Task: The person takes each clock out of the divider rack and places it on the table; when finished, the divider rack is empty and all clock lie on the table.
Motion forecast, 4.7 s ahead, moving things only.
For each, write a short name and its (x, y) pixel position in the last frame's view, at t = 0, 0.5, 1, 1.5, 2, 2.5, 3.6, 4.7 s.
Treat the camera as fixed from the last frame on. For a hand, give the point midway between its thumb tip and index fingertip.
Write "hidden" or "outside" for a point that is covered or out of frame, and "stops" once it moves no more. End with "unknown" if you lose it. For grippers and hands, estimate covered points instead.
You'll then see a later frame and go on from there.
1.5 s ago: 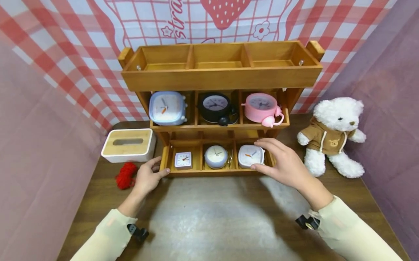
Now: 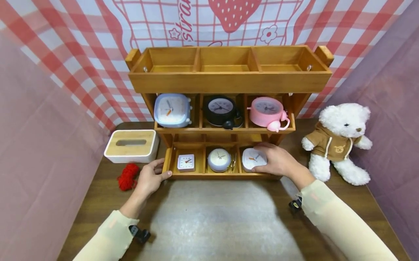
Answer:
white rounded-square alarm clock: (254, 159) (255, 158) (252, 161) (210, 194) (187, 206) (175, 207) stops
right hand: (253, 159) (253, 159) (250, 162) (208, 193) (185, 205) (172, 206) (184, 195) (217, 158)

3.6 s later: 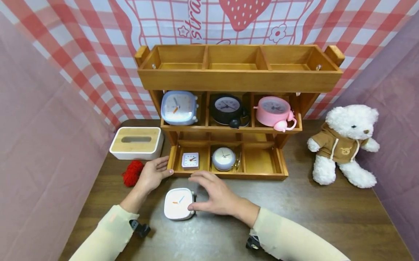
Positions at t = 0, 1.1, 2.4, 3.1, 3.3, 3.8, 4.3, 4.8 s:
round gray-blue clock with gold ring: (224, 158) (223, 159) (223, 158) (215, 197) (214, 201) (212, 204) stops
right hand: (189, 192) (222, 157) (222, 158) (213, 196) (211, 199) (210, 203) (209, 200) (199, 165)

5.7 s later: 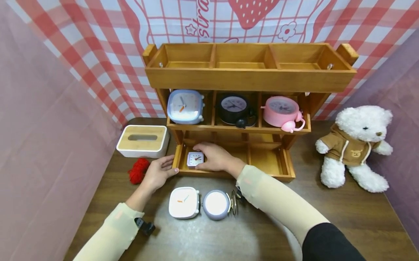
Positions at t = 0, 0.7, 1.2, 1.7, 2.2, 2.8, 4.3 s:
small square lavender clock: (195, 159) (197, 159) (207, 161) (245, 184) (268, 205) stops
right hand: (194, 158) (195, 158) (208, 161) (244, 186) (268, 206) (267, 209) (294, 129)

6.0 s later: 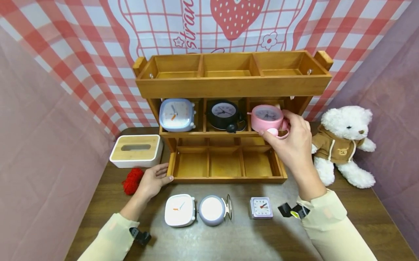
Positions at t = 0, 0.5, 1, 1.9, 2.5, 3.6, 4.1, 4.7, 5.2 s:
pink twin-bell alarm clock: (268, 119) (269, 123) (270, 125) (273, 126) (249, 167) (180, 251) stops
right hand: (271, 123) (274, 128) (276, 132) (279, 134) (258, 173) (189, 254) (186, 253) stops

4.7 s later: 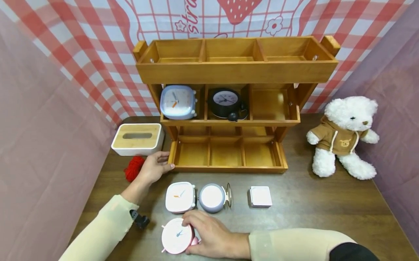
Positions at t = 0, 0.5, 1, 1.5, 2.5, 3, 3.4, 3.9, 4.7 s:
black twin-bell alarm clock: (225, 104) (225, 104) (225, 104) (225, 104) (225, 104) (223, 107) (222, 109) (222, 113) (223, 116)
right hand: (184, 238) (184, 236) (198, 202) (232, 144) (233, 111) (229, 110) (225, 116) (227, 120) (230, 122)

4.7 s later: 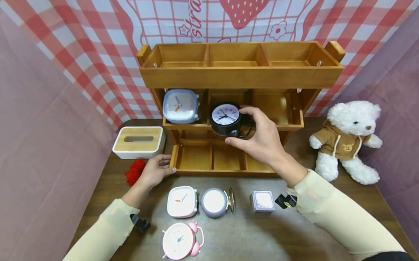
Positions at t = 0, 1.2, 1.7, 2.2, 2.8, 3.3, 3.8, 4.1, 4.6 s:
black twin-bell alarm clock: (227, 120) (236, 129) (237, 131) (237, 153) (228, 224) (224, 245) (223, 240) stops
right hand: (234, 126) (243, 135) (245, 139) (247, 163) (240, 231) (235, 250) (233, 246) stops

